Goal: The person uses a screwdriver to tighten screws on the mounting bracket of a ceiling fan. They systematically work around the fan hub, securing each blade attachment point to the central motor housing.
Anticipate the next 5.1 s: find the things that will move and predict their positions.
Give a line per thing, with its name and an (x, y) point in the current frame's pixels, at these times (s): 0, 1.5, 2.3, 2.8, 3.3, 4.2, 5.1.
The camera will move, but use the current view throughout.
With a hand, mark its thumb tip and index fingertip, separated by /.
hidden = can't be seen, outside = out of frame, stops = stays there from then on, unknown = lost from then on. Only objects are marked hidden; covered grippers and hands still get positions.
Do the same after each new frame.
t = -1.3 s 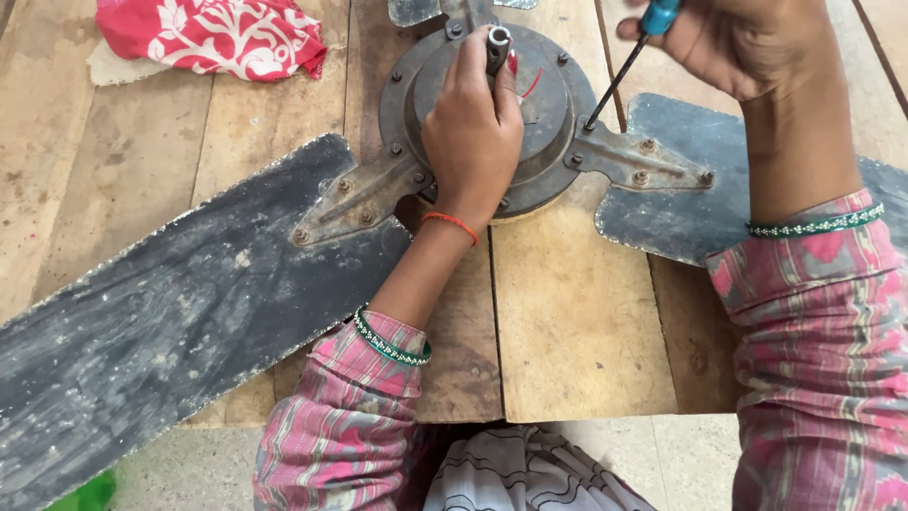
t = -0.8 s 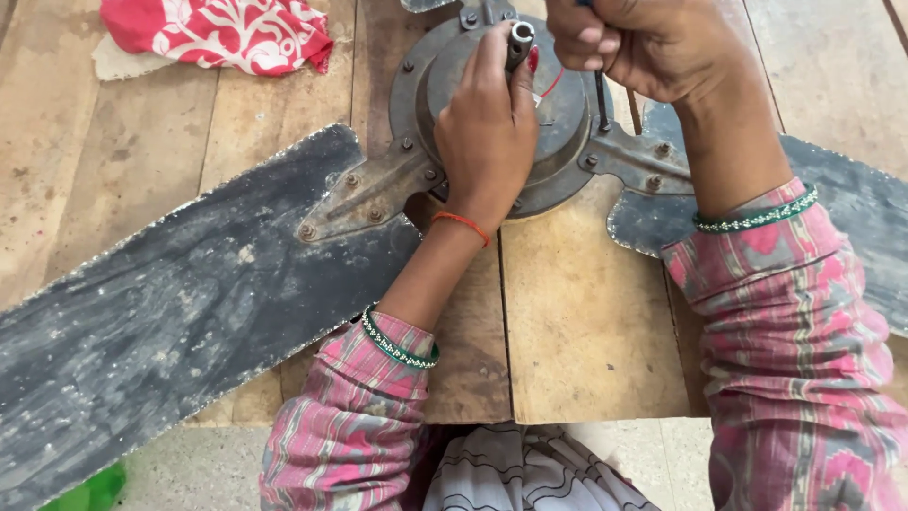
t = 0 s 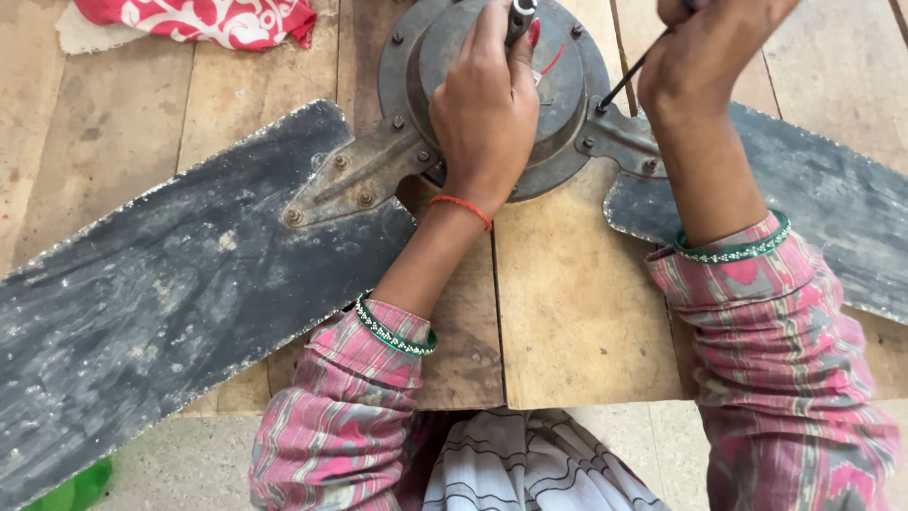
blue-handled screwdriver: (660, 43) (674, 27) (673, 19) (674, 12) (674, 3) outside (685, 17)
left hand: (528, 29)/outside (527, 35)/(508, 4) (526, 33)/(511, 2) (518, 42)/outside outside (641, 39)/(625, 36) (639, 51)/(641, 53)

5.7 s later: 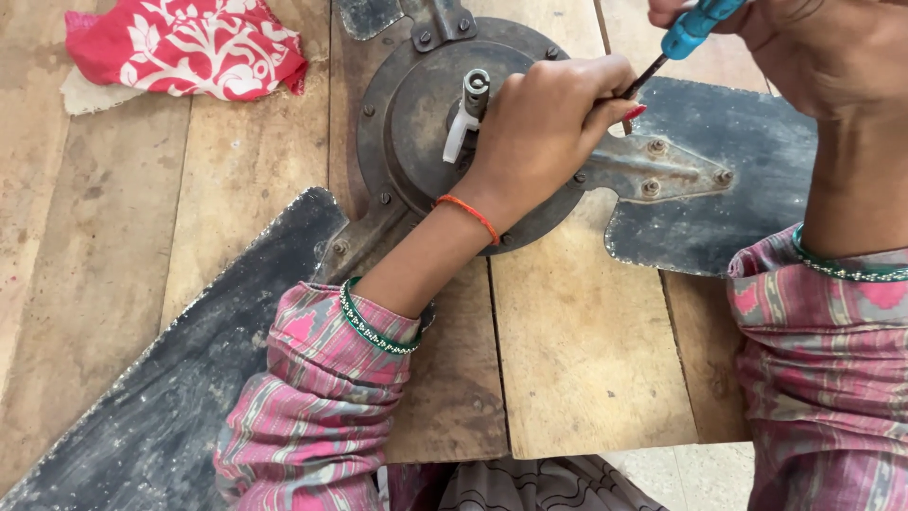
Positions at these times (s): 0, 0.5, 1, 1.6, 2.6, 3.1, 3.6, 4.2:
blue-handled screwdriver: (667, 53) (650, 60) (651, 49) (659, 39) (668, 36) (663, 48) (661, 49) (668, 46)
left hand: (643, 102)/(620, 94) (642, 104)/(616, 79) (635, 86)/(622, 75) (645, 80)/(627, 77) (637, 83)/(636, 75) (636, 90)/(633, 84) (642, 86)/(633, 86) (647, 83)/(638, 83)
right hand: outside/(725, 16) (733, 13)/(687, 16) (718, 19)/(691, 17) (710, 33)/(700, 32) (752, 13)/(746, 17) unknown

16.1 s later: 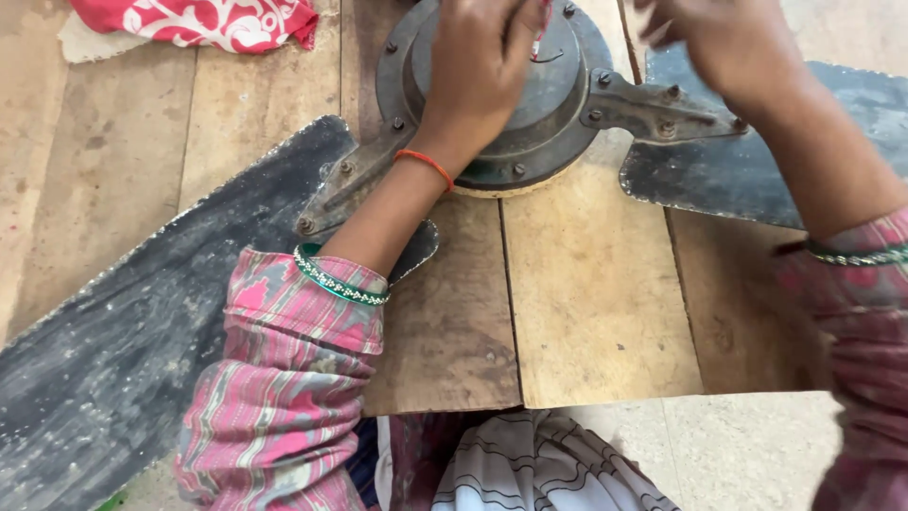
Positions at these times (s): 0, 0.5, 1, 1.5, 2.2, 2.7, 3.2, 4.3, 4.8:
blue-handled screwdriver: hidden outside outside outside outside outside outside outside (587, 4)
small dark metal screw: (604, 80) (605, 84) hidden hidden (602, 92) hidden hidden (610, 92) (615, 102)
left hand: outside/(537, 10) outside outside outside outside outside outside (551, 7)/outside (563, 41)/(550, 34)
right hand: (628, 26)/(631, 23) (602, 79)/(626, 73) (608, 79)/(624, 61) (608, 91)/(620, 69) (604, 90)/(636, 82) (606, 88)/(638, 75) (611, 81)/(635, 74) (611, 83)/(613, 77) (630, 96)/(632, 83)

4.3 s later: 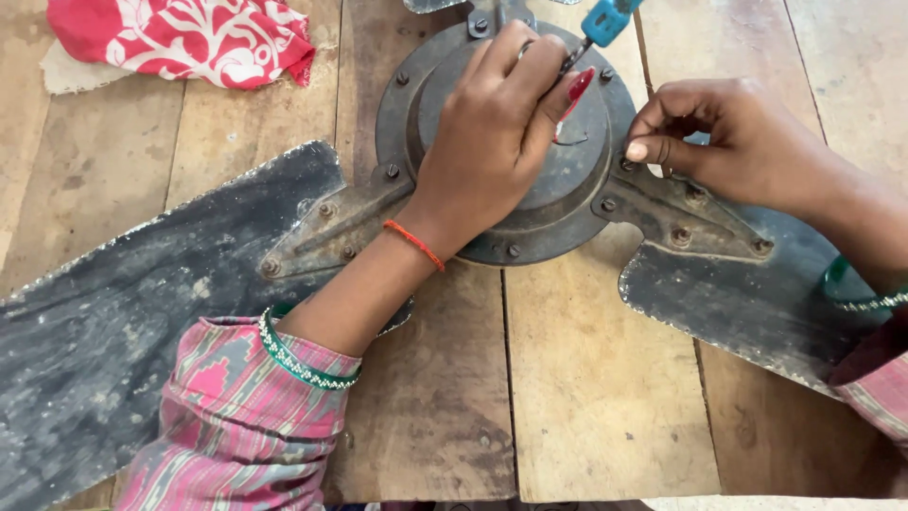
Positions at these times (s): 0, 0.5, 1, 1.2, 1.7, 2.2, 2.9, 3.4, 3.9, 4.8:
blue-handled screwdriver: (594, 37) (611, 90) (608, 92) (607, 91) (607, 92) (608, 92) (609, 85) (597, 82) (600, 61) (753, 96)
small dark metal screw: (627, 165) (635, 177) (633, 178) (633, 180) (632, 179) hidden hidden hidden (641, 180) (641, 180)
left hand: (569, 86)/(556, 75) (581, 127)/(567, 119) (583, 128)/(566, 122) (582, 128)/(568, 120) (583, 128)/(563, 126) (583, 128)/(564, 126) (582, 124)/(564, 120) (581, 118)/(561, 117) (572, 109)/(557, 105) (594, 123)/(562, 113)
right hand: (629, 155)/(631, 148) (651, 175)/(653, 160) (644, 182)/(654, 168) (649, 181)/(656, 169) (628, 197)/(660, 174) (625, 194)/(658, 173) (635, 187)/(647, 169) (637, 185)/(636, 167) (647, 168)/(653, 72) outside/(849, 69)

